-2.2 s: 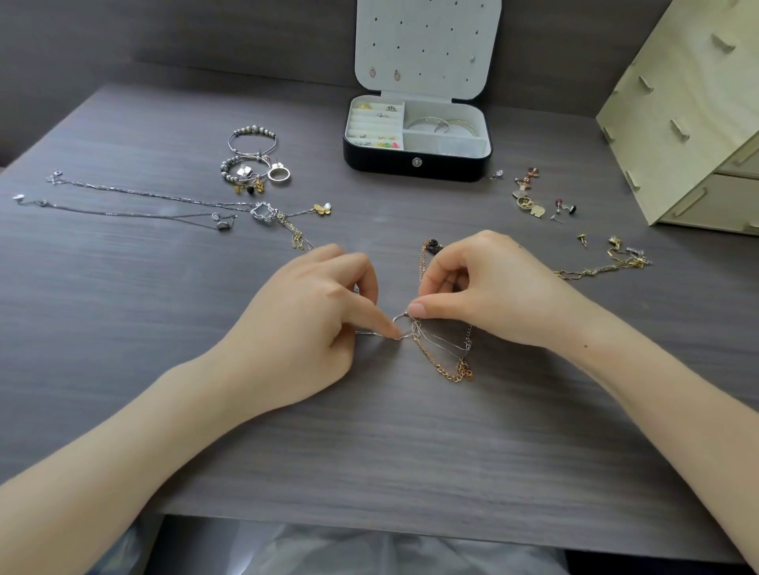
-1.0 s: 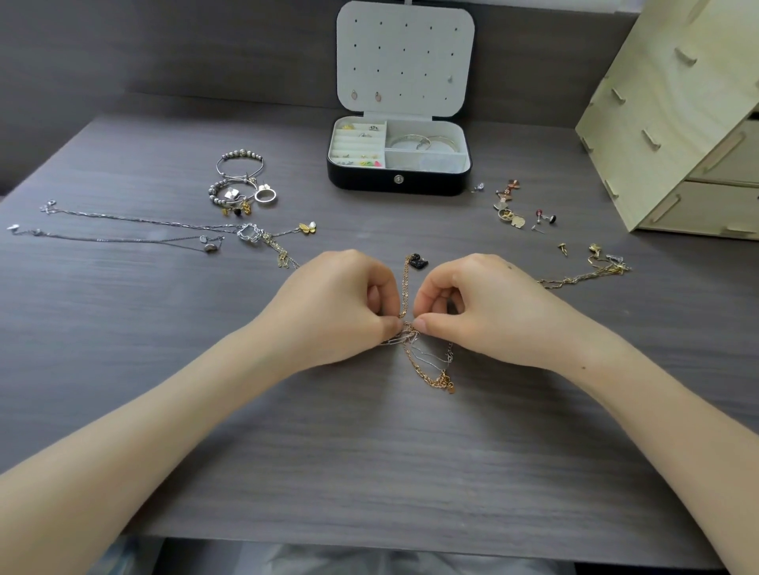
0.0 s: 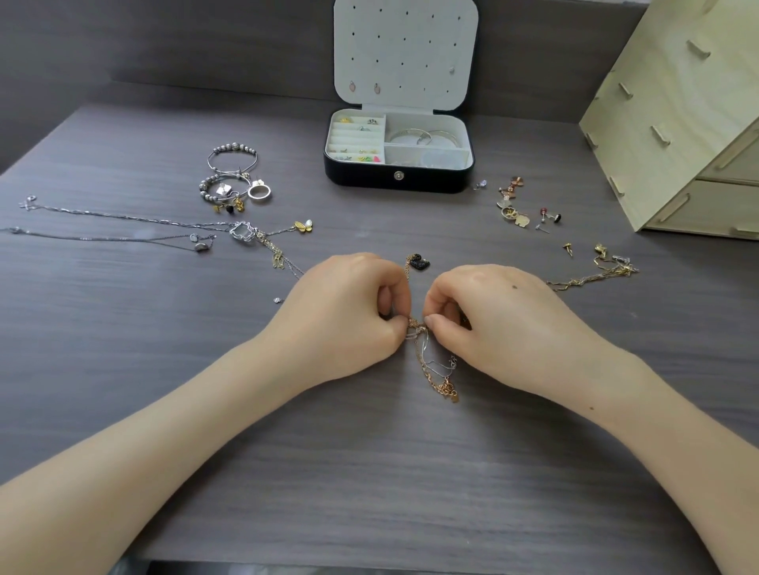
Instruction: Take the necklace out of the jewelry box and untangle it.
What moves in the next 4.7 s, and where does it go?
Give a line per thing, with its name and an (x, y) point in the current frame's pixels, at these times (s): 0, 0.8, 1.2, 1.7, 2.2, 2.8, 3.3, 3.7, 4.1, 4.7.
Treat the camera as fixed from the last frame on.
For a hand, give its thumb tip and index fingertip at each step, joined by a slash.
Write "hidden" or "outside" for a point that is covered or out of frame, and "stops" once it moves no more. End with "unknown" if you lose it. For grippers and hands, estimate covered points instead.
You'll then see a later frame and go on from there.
gold necklace with black pendant: (417, 331) (427, 329) (432, 328) (430, 331) (430, 331) (435, 325) (436, 324) (435, 322) (436, 320) (441, 320)
silver necklace with chunky pendant: (421, 339) (434, 343) (438, 342) (430, 343) (430, 339) (437, 334) (438, 330) stops
left hand: (399, 315)/(404, 319) (373, 321)/(436, 335) (370, 337)/(446, 351) (366, 317)/(433, 332) (415, 313)/(417, 328) (435, 304)/(424, 314) (430, 291)/(421, 301) (428, 286)/(425, 301) (388, 314)/(445, 325) (383, 321)/(449, 328)
right hand: (419, 305)/(424, 313) (433, 304)/(433, 315) (440, 301)/(437, 313) (432, 310)/(437, 317) (439, 300)/(443, 310) (447, 279)/(446, 288) (436, 289)/(435, 286) (438, 284)/(440, 292) (443, 284)/(443, 294) (459, 281)/(455, 289)

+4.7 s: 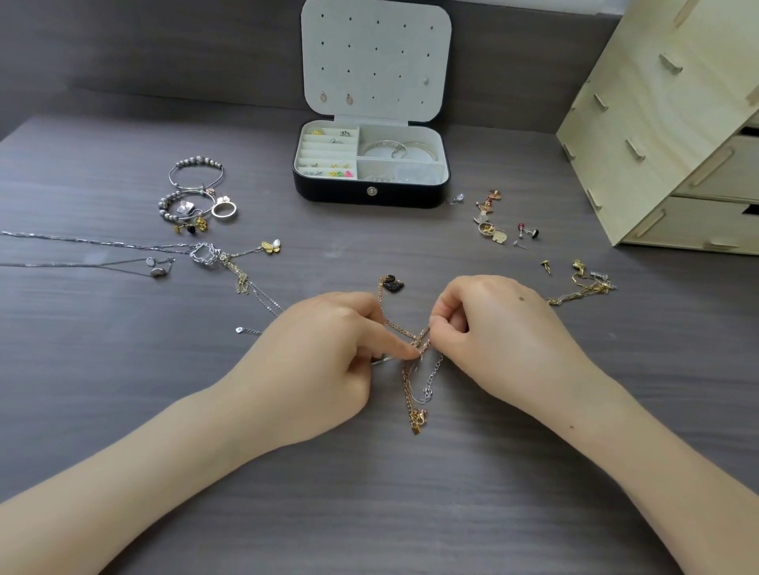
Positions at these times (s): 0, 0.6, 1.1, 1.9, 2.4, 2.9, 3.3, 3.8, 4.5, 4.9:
silver necklace with chunky pendant: (417, 356) (409, 354) (412, 356) (399, 344) (398, 344) (399, 346) (395, 347) stops
left hand: (353, 351)/(423, 356) (344, 333)/(417, 335) (342, 325)/(413, 340) (340, 318)/(406, 330) (336, 320)/(402, 344) (332, 320)/(403, 348) (331, 321)/(400, 349) (360, 311)/(396, 317) (445, 317)/(433, 308) (428, 311)/(403, 309)
right hand: (433, 304)/(430, 311) (437, 303)/(420, 309) (435, 318)/(408, 334) (380, 269)/(383, 252) (391, 317)/(413, 300) (411, 309)/(420, 294) (384, 279)/(387, 269) (423, 283)/(434, 273) (431, 293)/(439, 282) (436, 315)/(445, 294)

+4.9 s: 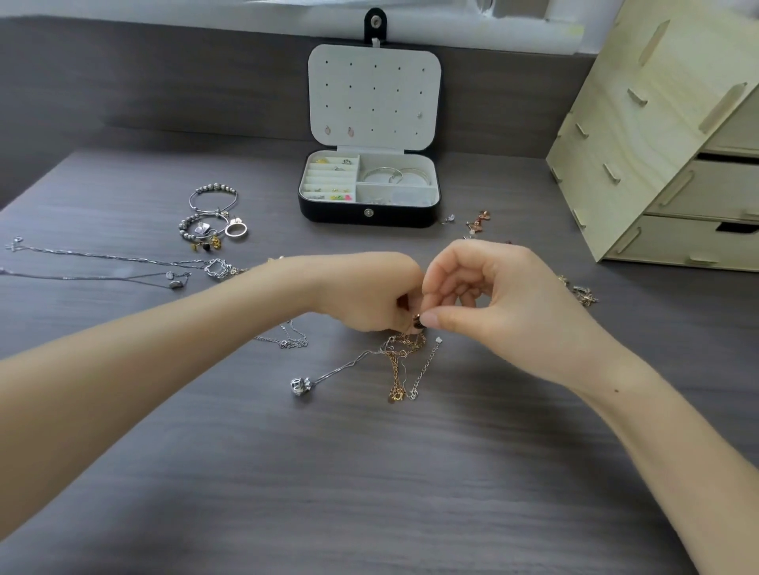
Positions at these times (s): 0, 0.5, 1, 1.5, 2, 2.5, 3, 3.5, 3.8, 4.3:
gold necklace with black pendant: (403, 349) (400, 345) (396, 346) (398, 341) (399, 335) (390, 325) (372, 309) stops
silver necklace with chunky pendant: (385, 351) (386, 350) (387, 348) (389, 347) (387, 348) (382, 336) (365, 326) (361, 322) (363, 320) (367, 323)
left hand: (417, 321)/(394, 319) (414, 317)/(394, 321) (414, 320)/(405, 325) (405, 321)/(400, 327) (405, 307)/(399, 315) (384, 279)/(383, 287) (345, 262)/(347, 272) (355, 262)/(356, 273) (354, 263)/(355, 274) (334, 309)/(372, 306)
right hand: (419, 322)/(425, 301) (413, 339)/(413, 314) (397, 334)/(416, 310) (402, 306)/(387, 308) (419, 284)/(416, 283) (403, 235)/(397, 237) (399, 245)/(396, 238) (354, 292)/(361, 297) (360, 287)/(360, 296) (383, 291)/(379, 303)

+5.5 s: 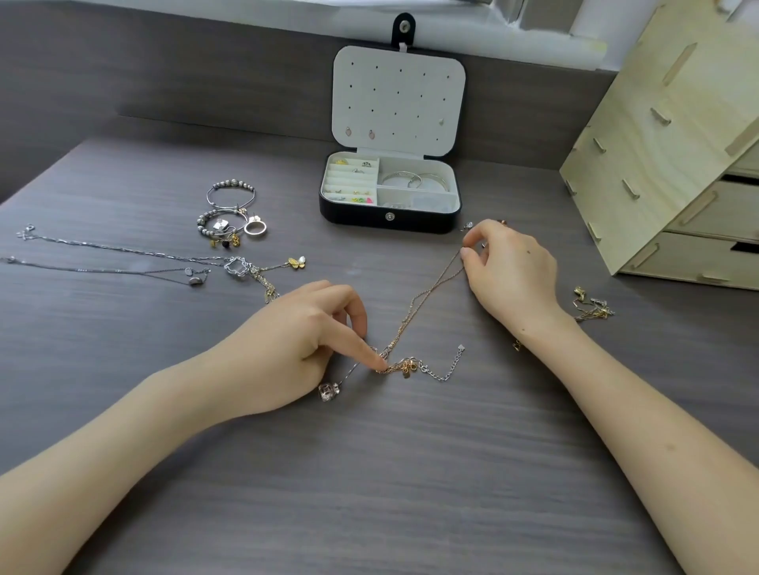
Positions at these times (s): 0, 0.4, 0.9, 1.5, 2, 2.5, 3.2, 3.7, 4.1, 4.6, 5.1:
gold necklace with black pendant: (409, 318) (400, 327) (407, 323) (422, 364) (419, 358) (424, 373) (409, 400) (406, 397) (403, 411) (403, 393) (397, 400)
silver necklace with chunky pendant: (385, 357) (369, 357) (406, 357) (412, 377) (409, 381) (407, 396) (407, 402) (406, 395) (390, 402) (398, 387) (390, 396)
left hand: (319, 336)/(390, 362) (327, 333)/(374, 346) (402, 383)/(413, 372) (384, 454)/(413, 443) (380, 387)/(374, 379) (360, 385)/(356, 380) (341, 391)/(403, 410) (330, 393)/(399, 409) (330, 397)/(399, 412) (329, 395)/(396, 409) (348, 387)/(369, 392)
right hand: (469, 239)/(467, 235) (415, 297)/(431, 305) (441, 330)/(451, 337) (472, 316)/(469, 315) (406, 436)/(427, 419) (419, 442)/(399, 439) (396, 385)/(422, 388) (394, 367)/(414, 367) (384, 400)/(392, 389) (376, 358)/(395, 357) (388, 371)/(399, 372)

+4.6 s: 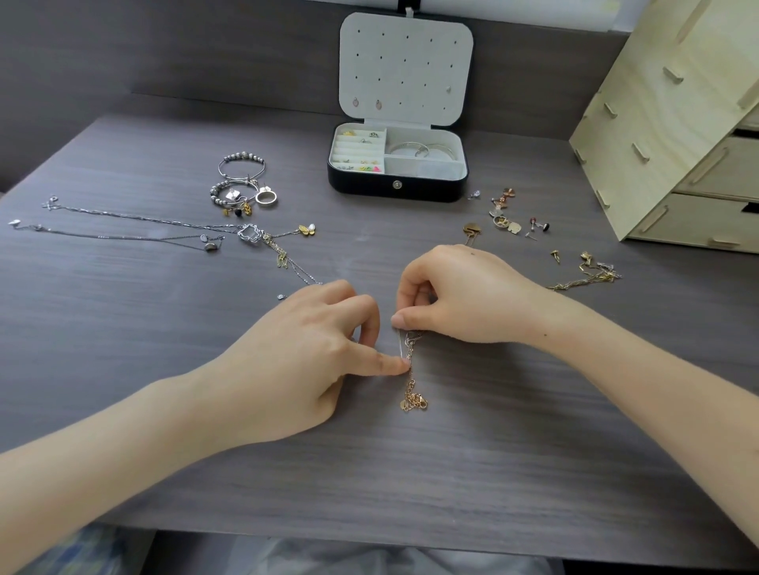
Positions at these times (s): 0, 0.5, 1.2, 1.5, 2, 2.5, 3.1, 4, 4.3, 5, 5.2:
gold necklace with black pendant: (410, 350) (404, 356) (406, 361) (409, 364) (409, 364) (411, 368) (400, 366) (403, 359) (405, 360) (396, 359) (397, 358)
silver necklace with chunky pendant: (406, 343) (398, 350) (401, 345) (401, 343) (400, 346) (402, 347) (399, 350) (400, 348) (404, 346) (391, 348) (391, 346)
left hand: (340, 346)/(404, 363) (357, 340)/(377, 347) (345, 320)/(394, 339) (350, 316)/(393, 330) (387, 338)/(383, 346) (358, 353)/(404, 367) (345, 346)/(393, 366) (370, 345)/(379, 350) (404, 333)/(394, 341) (351, 353)/(355, 326) (370, 331)/(356, 327)
right hand: (384, 317)/(402, 315) (396, 326)/(406, 327) (417, 365)/(415, 370) (416, 369)/(415, 372) (400, 337)/(412, 343) (392, 346)/(411, 352) (396, 345)/(413, 348) (399, 328)/(399, 334) (400, 328)/(395, 331) (391, 331)/(384, 328) (393, 330)/(388, 329)

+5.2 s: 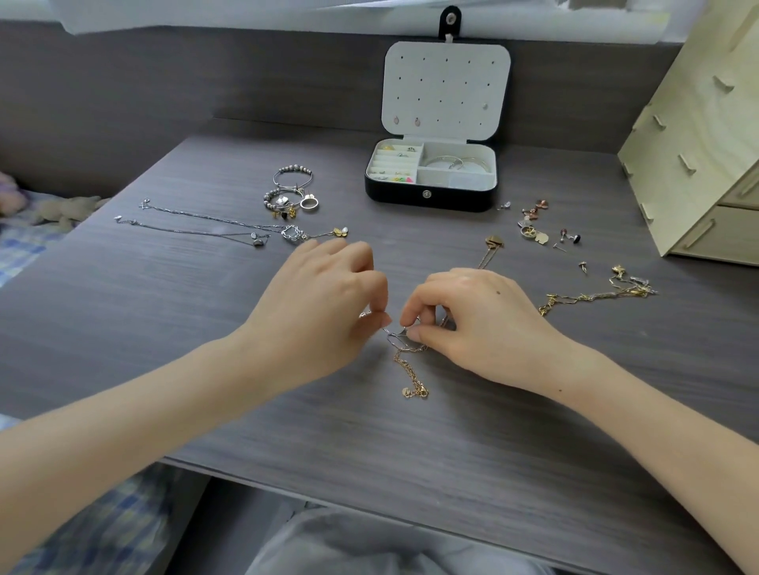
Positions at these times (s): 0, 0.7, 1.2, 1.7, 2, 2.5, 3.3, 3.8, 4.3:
gold necklace with black pendant: (408, 352) (408, 356) (408, 346) (408, 332) (408, 332) (410, 333) (403, 327) (401, 324) (400, 319)
silver necklace with chunky pendant: (401, 338) (409, 342) (407, 334) (399, 316) (406, 320) (407, 324) (401, 316) (395, 305) (398, 303)
left hand: (382, 322)/(370, 317) (385, 311)/(386, 321) (380, 313)/(379, 325) (378, 304)/(376, 322) (394, 306)/(388, 318) (400, 305)/(388, 319) (383, 295)/(381, 301) (383, 298)/(385, 303) (382, 284)/(382, 285)
right hand: (404, 324)/(399, 322) (387, 310)/(387, 318) (391, 302)/(396, 308) (396, 294)/(402, 304) (397, 297)/(401, 309) (398, 294)/(402, 307) (418, 294)/(398, 294) (387, 292)/(383, 288) (393, 288)/(381, 271)

